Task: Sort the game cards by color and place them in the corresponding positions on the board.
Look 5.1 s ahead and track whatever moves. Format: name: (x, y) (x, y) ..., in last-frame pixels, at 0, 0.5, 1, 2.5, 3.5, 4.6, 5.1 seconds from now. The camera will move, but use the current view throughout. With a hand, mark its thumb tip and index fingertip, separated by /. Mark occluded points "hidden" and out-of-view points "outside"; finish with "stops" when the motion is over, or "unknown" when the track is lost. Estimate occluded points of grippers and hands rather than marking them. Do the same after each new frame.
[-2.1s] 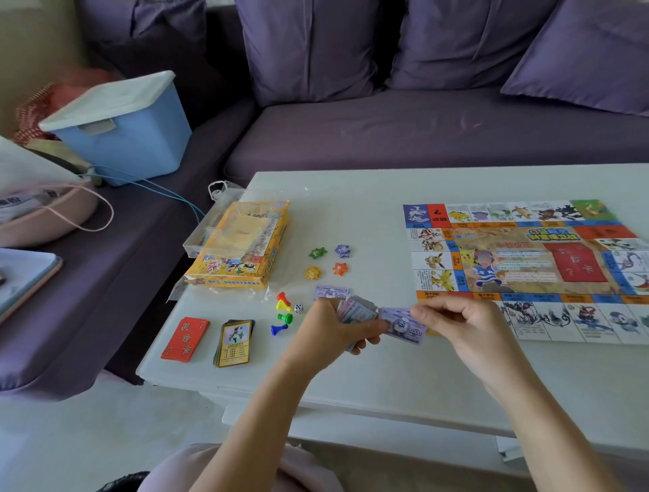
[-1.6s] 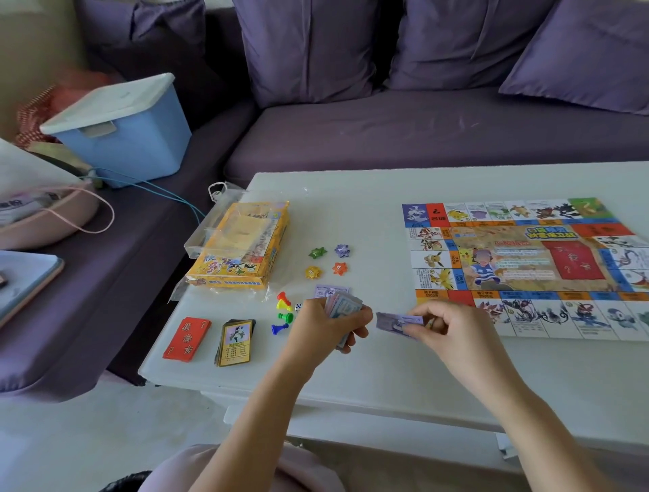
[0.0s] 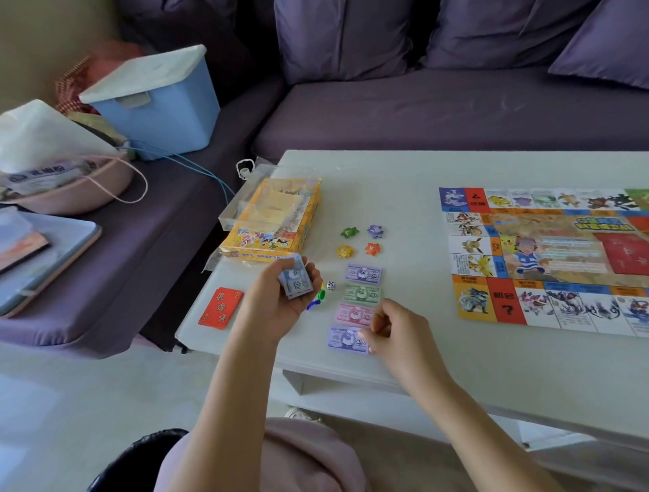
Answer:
stack of mixed play money: (294, 277) (306, 277) (324, 278) (330, 280) (305, 275) (285, 262) (284, 261)
purple play banknote: (349, 340) (348, 342) (350, 343) (350, 343) (348, 330) (363, 267) (357, 267)
blue play banknote: (295, 278) (308, 278) (329, 279) (359, 281) (330, 276) (310, 260) (309, 259)
left hand: (298, 259)/(310, 259) (307, 265)/(324, 260) (324, 270)/(339, 261) (337, 269)/(340, 267) (317, 269)/(314, 261) (297, 254)/(292, 247) (296, 256)/(291, 249)
right hand: (360, 331)/(378, 333) (360, 334)/(374, 338) (357, 305)/(372, 309) (370, 283)/(376, 293) (362, 329)/(358, 326) (362, 273)/(350, 257) (362, 273)/(346, 263)

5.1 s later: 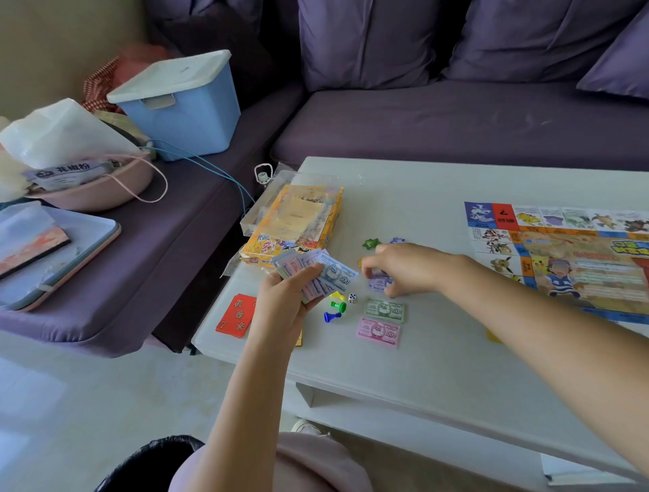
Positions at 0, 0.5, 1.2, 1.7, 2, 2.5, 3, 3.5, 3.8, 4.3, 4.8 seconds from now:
stack of mixed play money: (308, 272) (314, 275) (318, 277) (327, 276) (317, 275) (323, 280) (326, 283) (333, 288) (347, 290) (355, 288) (358, 290)
blue play banknote: (336, 272) (342, 277) (346, 279) (358, 281) (373, 347) (368, 363) stops
small bunch of purple play banknotes: hidden hidden hidden hidden (333, 274) (339, 281) (342, 284) (349, 290) (375, 297) (385, 287) (390, 290)
left hand: (321, 267)/(316, 260) (328, 271)/(323, 265) (332, 273)/(328, 269) (341, 269)/(344, 264) (330, 266)/(327, 259) (334, 272)/(332, 267) (338, 276)/(336, 272) (349, 284)/(346, 279) (364, 287)/(369, 282) (373, 292)/(377, 281) (376, 289)/(381, 282)
right hand: (385, 287)/(369, 276) (382, 290)/(368, 278) (375, 290)/(366, 280) (366, 279)/(369, 280) (372, 345)/(383, 343) (366, 357)/(379, 349) (379, 333)/(375, 325) (381, 308)/(378, 306) (374, 293)/(379, 290) (389, 284)/(391, 278) (394, 291)/(395, 279)

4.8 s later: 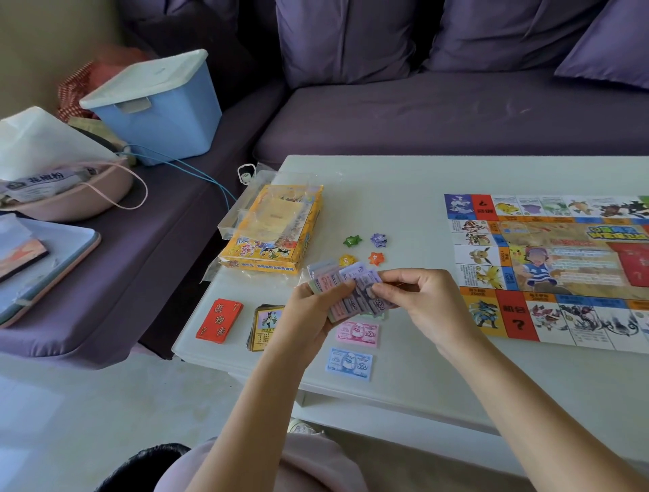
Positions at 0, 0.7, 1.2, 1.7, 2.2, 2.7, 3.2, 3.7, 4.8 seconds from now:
stack of mixed play money: (335, 289) (328, 288) (330, 285) (325, 284) (303, 277) (301, 275) (308, 277) (346, 302) (302, 279)
small bunch of purple play banknotes: (366, 287) (366, 282) (385, 259) (368, 272) (370, 276) (364, 280) stops
blue play banknote: hidden hidden hidden hidden (311, 280) (309, 278) (313, 280) (348, 303) (302, 279)
left hand: (353, 287)/(358, 280) (354, 283)/(354, 273) (347, 284)/(341, 274) (351, 284)/(346, 273) (322, 273)/(316, 263) (321, 269)/(315, 261) (330, 276)/(325, 266) (363, 300)/(361, 298) (317, 268)/(322, 263)
right hand: (371, 288)/(371, 276) (369, 279)/(371, 273) (389, 258)/(390, 258) (368, 270)/(369, 265) (366, 272)/(369, 268) (358, 291)/(355, 268) (362, 289)/(353, 265) (368, 284)/(358, 265) (365, 286)/(351, 276)

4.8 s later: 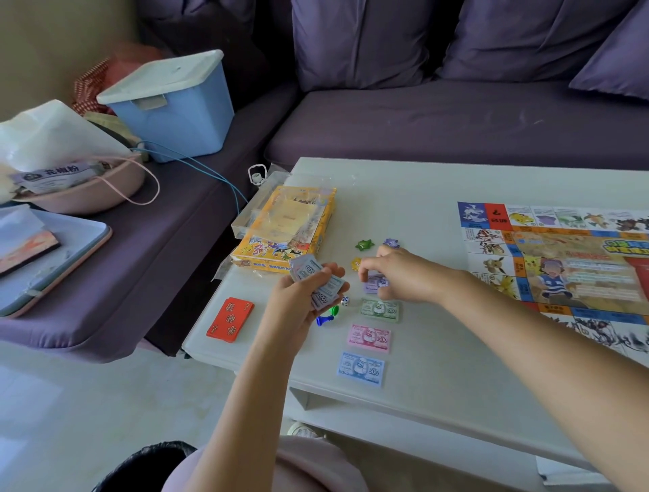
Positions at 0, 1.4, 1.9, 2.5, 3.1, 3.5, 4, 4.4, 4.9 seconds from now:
stack of mixed play money: (316, 281) (343, 303) (340, 300) (314, 288) (330, 292) (349, 295) (333, 283) (315, 275) (317, 273)
blue play banknote: (317, 281) (377, 293) (382, 337) (358, 365) (361, 370) stops
purple play banknote: hidden hidden hidden (316, 289) (338, 295) (381, 301) (404, 264) (385, 274) (380, 278)
small bunch of pink play banknotes: hidden hidden hidden hidden hidden hidden (350, 282) (330, 274) (332, 273)
left hand: (332, 271)/(337, 266) (369, 308)/(365, 300) (363, 312)/(364, 304) (312, 272)/(333, 271) (334, 282)/(347, 276) (372, 292)/(379, 287) (347, 282)/(344, 273) (328, 276)/(325, 266) (329, 274)/(324, 266)
right hand: (378, 291)/(364, 281) (377, 289)/(359, 269) (392, 346)/(403, 349) (371, 373)/(382, 384) (385, 324)/(394, 340) (375, 296)/(384, 310) (404, 261)/(404, 271) (380, 270)/(383, 268) (375, 273)/(378, 269)

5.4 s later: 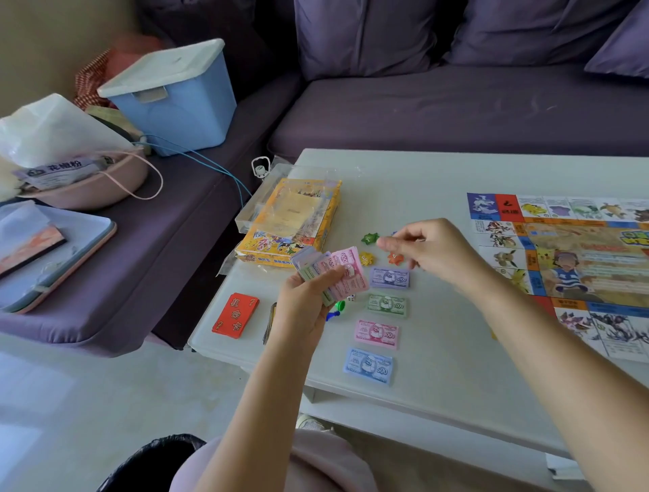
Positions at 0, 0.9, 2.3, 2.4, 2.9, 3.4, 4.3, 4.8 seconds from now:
stack of mixed play money: (330, 273) (353, 291) (356, 295) (359, 294) (392, 289) (441, 308) (364, 287) (329, 300)
small bunch of pink play banknotes: (345, 271) (395, 291) (403, 300) (402, 302) (458, 291) (483, 332) (415, 313) (381, 336)
left hand: (343, 273)/(340, 264) (373, 288)/(373, 280) (391, 298)/(380, 296) (398, 300)/(388, 297) (430, 295)/(412, 307) (472, 332)/(428, 328) (386, 306)/(378, 307) (349, 314)/(342, 319)
right hand: (373, 241)/(384, 251) (400, 276)/(401, 283) (401, 291)/(402, 286) (397, 295)/(393, 278) (456, 293)/(456, 288) (474, 333)/(480, 330) (428, 310)/(445, 313) (394, 330)/(411, 331)

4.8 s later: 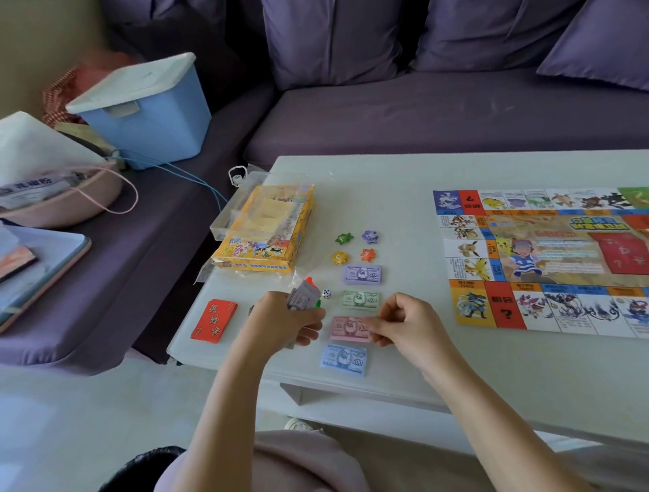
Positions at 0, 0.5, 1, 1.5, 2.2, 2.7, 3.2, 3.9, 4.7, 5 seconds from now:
stack of mixed play money: (303, 299) (311, 297) (304, 294) (291, 298) (322, 294) (329, 288) (326, 285) (327, 285) (330, 291) (320, 283)
small bunch of purple play banknotes: hidden hidden hidden (292, 292) (331, 289) (359, 278) (365, 278) (363, 279) (373, 274) (355, 249)
left hand: (322, 311)/(317, 317) (328, 309)/(323, 313) (325, 302)/(322, 307) (293, 269)/(313, 284) (329, 285)/(340, 279) (344, 290)/(351, 276) (341, 283)/(346, 271) (349, 282)/(349, 269) (354, 297)/(348, 289) (339, 273)/(335, 270)
right hand: (366, 324)/(381, 322) (368, 345)/(372, 324) (362, 340)/(370, 329) (339, 370)/(335, 361) (357, 308)/(361, 312) (367, 279)/(368, 289) (371, 278)/(367, 282) (370, 280)/(367, 278) (377, 265)/(369, 263) (362, 253)/(363, 250)

